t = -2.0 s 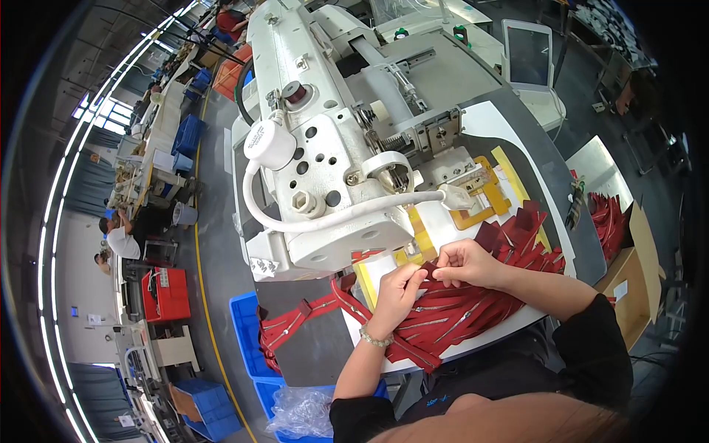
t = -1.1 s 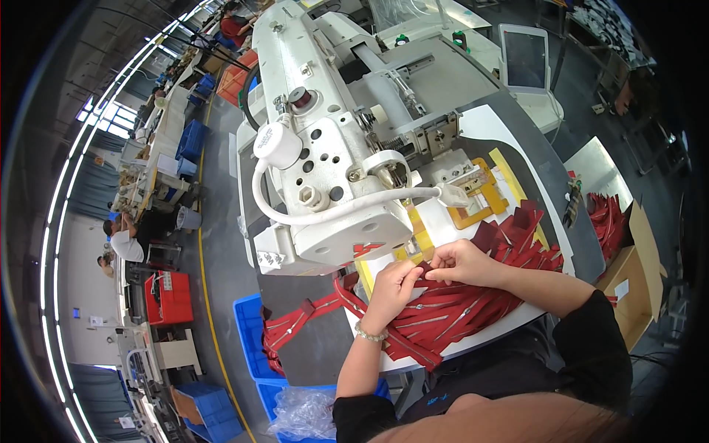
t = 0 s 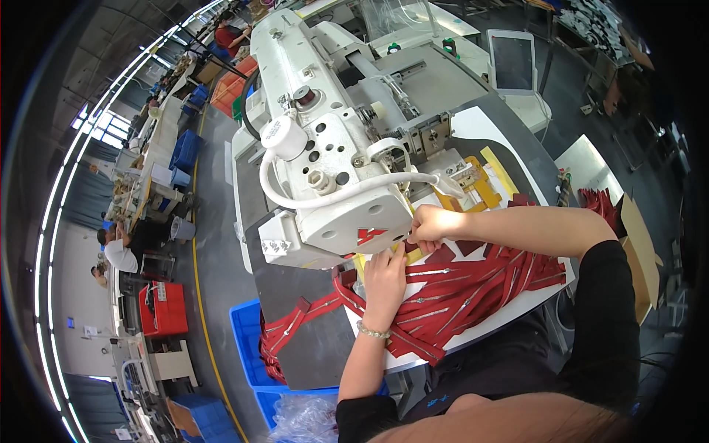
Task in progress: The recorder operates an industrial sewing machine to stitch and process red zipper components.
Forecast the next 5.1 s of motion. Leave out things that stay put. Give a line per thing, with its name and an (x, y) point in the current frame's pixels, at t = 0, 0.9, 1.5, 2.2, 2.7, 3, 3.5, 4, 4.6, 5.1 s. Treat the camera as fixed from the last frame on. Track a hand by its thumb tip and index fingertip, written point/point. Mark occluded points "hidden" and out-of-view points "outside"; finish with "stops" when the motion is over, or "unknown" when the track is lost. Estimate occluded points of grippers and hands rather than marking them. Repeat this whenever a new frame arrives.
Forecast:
red zipper with end tabs: (358, 305) (358, 305) (358, 305) (358, 305) (358, 309) (326, 322) (304, 317) stops
red zipper: hidden hidden hidden hidden hidden hidden hidden (451, 278) (441, 255) (443, 241)
left hand: (404, 260)/(403, 245) (413, 267)/(405, 244) (403, 267)/(397, 254) (412, 320)/(420, 296) (369, 325)/(376, 319) (327, 327)/(332, 326) (388, 294)/(391, 280) (464, 306)/(454, 293) (421, 272)/(423, 276) (420, 277)/(427, 269)
right hand: (410, 241)/(419, 246) (441, 245)/(426, 241) (443, 248)/(420, 245) (440, 247)/(421, 245) (434, 232)/(425, 225) (435, 233)/(427, 224) (435, 233)/(426, 224) (433, 234)/(427, 226) (431, 242)/(433, 243) (466, 233)/(468, 233)

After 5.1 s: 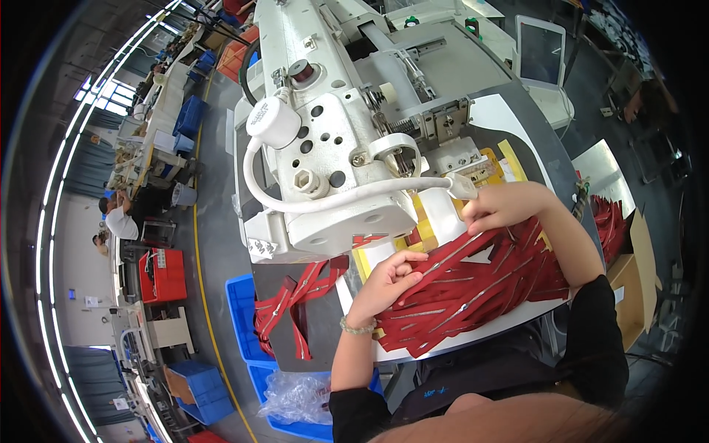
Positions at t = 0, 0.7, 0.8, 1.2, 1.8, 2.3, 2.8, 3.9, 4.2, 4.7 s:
red zipper: (449, 254) (463, 214) (465, 216) (472, 211) (497, 192) (469, 163) stops
left hand: (420, 274)/(427, 265) (442, 274)/(432, 248) (444, 276)/(433, 245) (449, 277)/(434, 241) (451, 291)/(456, 279) (453, 289)/(448, 267) (456, 296)/(446, 263) (452, 306)/(445, 268) stops
right hand: (473, 234)/(476, 233) (497, 193)/(507, 189) (500, 195)/(509, 189) (485, 194)/(482, 177) (445, 212)/(431, 200) (468, 235)/(452, 234) (472, 234)/(451, 229) (469, 240)/(456, 235) stops

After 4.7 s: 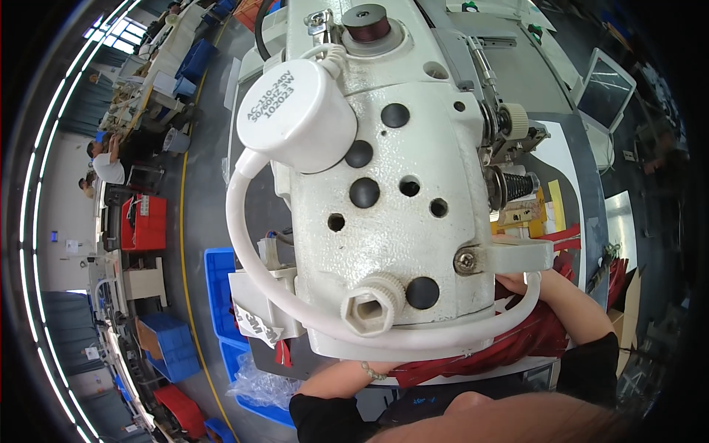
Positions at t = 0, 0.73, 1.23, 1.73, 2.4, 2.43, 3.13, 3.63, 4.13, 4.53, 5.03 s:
left hand: (454, 338)/(455, 299) (450, 339)/(453, 303) (448, 339)/(453, 308) (450, 335)/(455, 301) (455, 335)/(452, 293) (453, 334)/(453, 293) (462, 333)/(463, 291) (461, 334)/(459, 297) (461, 325)/(456, 293) (436, 293)/(426, 285) (426, 289)/(427, 279)
right hand: (486, 277)/(476, 263) (485, 285)/(476, 269) (490, 280)/(479, 267) (488, 282)/(477, 270) (487, 278)/(476, 268) (489, 279)/(476, 268) (493, 278)/(476, 264) (490, 274)/(478, 263) (473, 283)/(465, 273) (469, 283)/(463, 273) (468, 280)/(459, 271)

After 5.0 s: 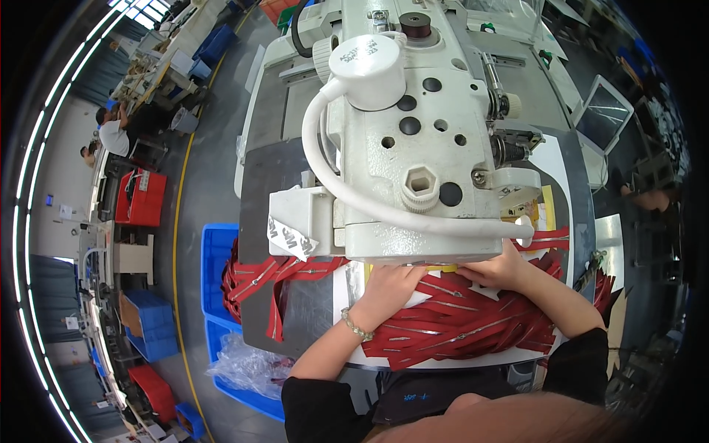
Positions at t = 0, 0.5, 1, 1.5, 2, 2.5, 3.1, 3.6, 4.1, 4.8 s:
left hand: (424, 273)/(426, 263) (421, 273)/(431, 259) (420, 268)/(436, 255) (424, 270)/(433, 253) (419, 273)/(423, 253) (417, 271)/(414, 249) (412, 270)/(425, 247) (411, 268)/(421, 246) (409, 269)/(422, 245) (407, 264)/(416, 244)
right hand: (464, 268)/(456, 257) (463, 270)/(457, 259) (461, 271)/(455, 259) (450, 273)/(445, 256) (448, 271)/(444, 253) (447, 268)/(442, 251) (446, 268)/(442, 251) (445, 268)/(442, 251) (443, 270)/(443, 259) (453, 270)/(455, 261)

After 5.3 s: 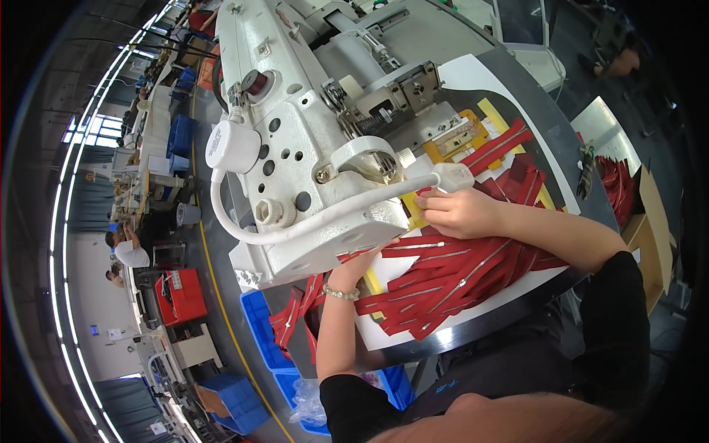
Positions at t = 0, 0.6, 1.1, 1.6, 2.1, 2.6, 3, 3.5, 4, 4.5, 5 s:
small dark red patch: hidden hidden hidden (407, 222) (407, 222) (407, 222) (407, 222) (407, 222) (420, 225) (441, 224) (408, 269)
red zipper: (481, 158) (481, 158) (481, 158) (481, 158) (469, 173) (472, 173) (468, 179) (474, 179) (482, 185) (497, 189) (449, 274)
red zipper: (326, 283) (326, 283) (326, 283) (326, 283) (326, 283) (326, 283) (326, 283) (326, 283) (326, 283) (340, 273) (331, 282)
left hand: (390, 241)/(386, 226) (394, 240)/(388, 220) (405, 249)/(381, 227) (412, 245)/(386, 226) (414, 243)/(386, 226) (413, 244)/(390, 235) (415, 243)/(397, 243) (415, 245)/(398, 244) (413, 244)/(396, 237) (408, 242)/(400, 242) (389, 257)/(402, 268)
right hand: (437, 223)/(436, 217) (434, 223)/(433, 216) (437, 232)/(436, 224) (438, 231)/(438, 223) (418, 197)/(411, 169) (436, 204)/(427, 172) (425, 209)/(433, 203) (429, 213)/(435, 204) (416, 219)/(423, 218) (446, 225)/(459, 221) (418, 271)/(440, 274)

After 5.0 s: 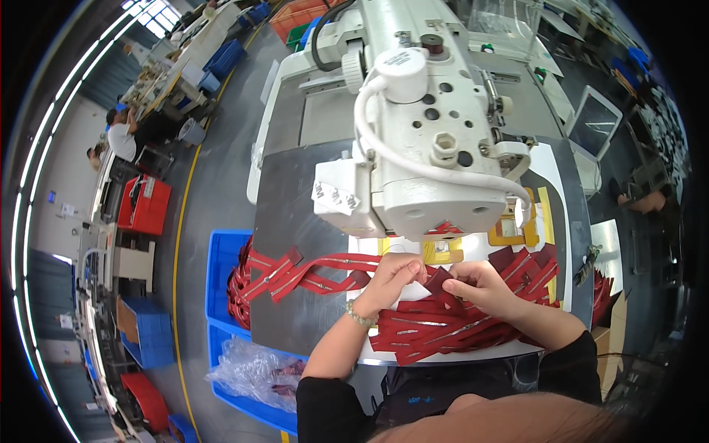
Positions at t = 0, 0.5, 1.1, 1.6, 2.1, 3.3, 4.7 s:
red zipper: (471, 299) (455, 303) (456, 303) (457, 298) (462, 299) (463, 296) (458, 304)
left hand: (419, 263)/(420, 278) (421, 269)/(420, 288) (434, 267)/(430, 287) (428, 260)/(432, 283) (431, 265)/(436, 277) (417, 262)/(419, 280) (426, 273)/(416, 287)
right hand: (443, 286)/(457, 297) (444, 279)/(454, 295) (445, 276)/(444, 296) (447, 269)/(439, 290) (444, 278)/(447, 294) (445, 272)/(445, 287) (443, 284)/(448, 294)

